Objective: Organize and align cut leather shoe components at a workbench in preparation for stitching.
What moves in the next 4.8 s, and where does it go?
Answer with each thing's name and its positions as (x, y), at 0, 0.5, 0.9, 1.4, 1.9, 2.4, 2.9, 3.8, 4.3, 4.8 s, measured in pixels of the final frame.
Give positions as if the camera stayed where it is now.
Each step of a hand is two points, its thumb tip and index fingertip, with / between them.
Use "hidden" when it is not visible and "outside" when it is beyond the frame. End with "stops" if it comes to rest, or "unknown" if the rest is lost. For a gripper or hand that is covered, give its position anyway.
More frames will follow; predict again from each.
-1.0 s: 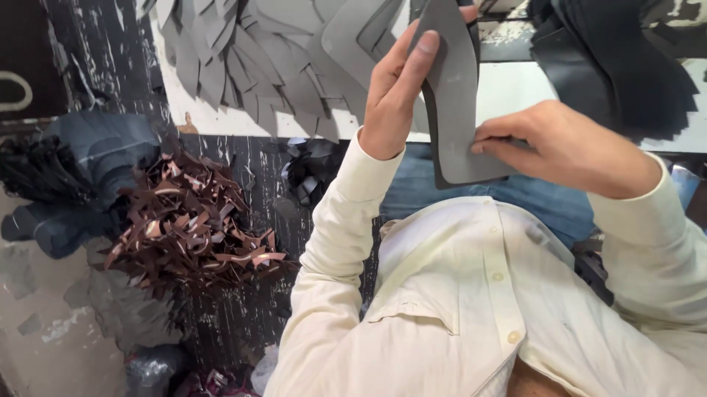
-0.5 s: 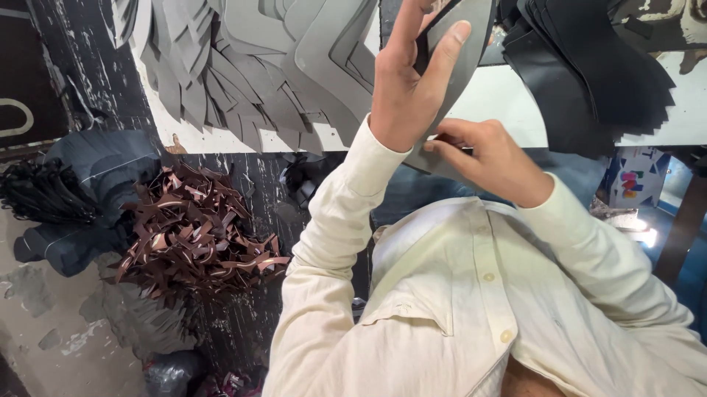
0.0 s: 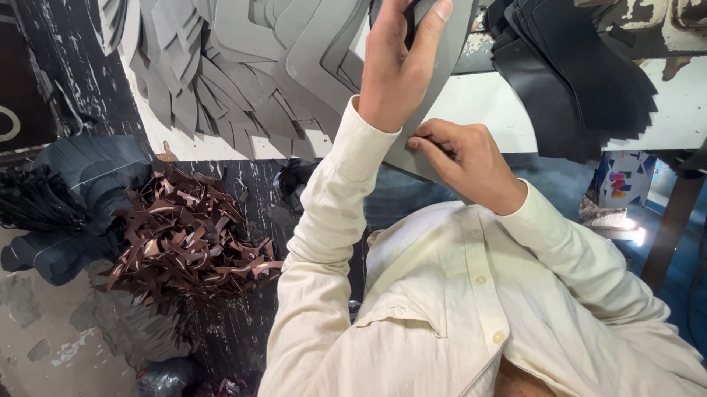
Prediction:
grey and black layered leather shoe piece: (433, 77) (433, 60) (441, 42) (446, 2) (495, 6) (449, 25) (442, 13) outside outside (381, 68)
left hand: (443, 12)/outside (457, 22)/outside (460, 8)/outside (457, 60)/(439, 14) outside outside (438, 23)/outside outside outside (368, 123)/(377, 113)
right hand: (418, 144)/(414, 138) (429, 123)/(423, 115) (455, 99)/(451, 90) (489, 33)/(487, 27) outside (476, 44)/(468, 40) (471, 42)/(461, 42) (585, 15)/(569, 18) unknown

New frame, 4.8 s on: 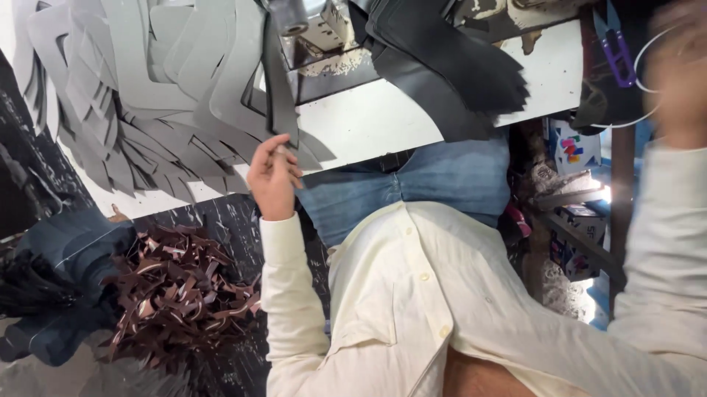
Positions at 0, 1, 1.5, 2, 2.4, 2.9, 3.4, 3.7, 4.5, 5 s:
purple thread snips: (614, 46) (400, 115) (325, 113) (329, 92) (340, 68) (310, 87) (281, 84) (304, 113) (409, 217) (414, 200)
left hand: (276, 143)/(282, 132) (365, 165)/(347, 154) (309, 133)/(280, 126) (315, 119)/(278, 110) (323, 88)/(299, 62) (314, 107)/(275, 85) (291, 92)/(252, 72) (317, 133)/(289, 108) (415, 226)/(429, 190) (428, 204)/(436, 177)

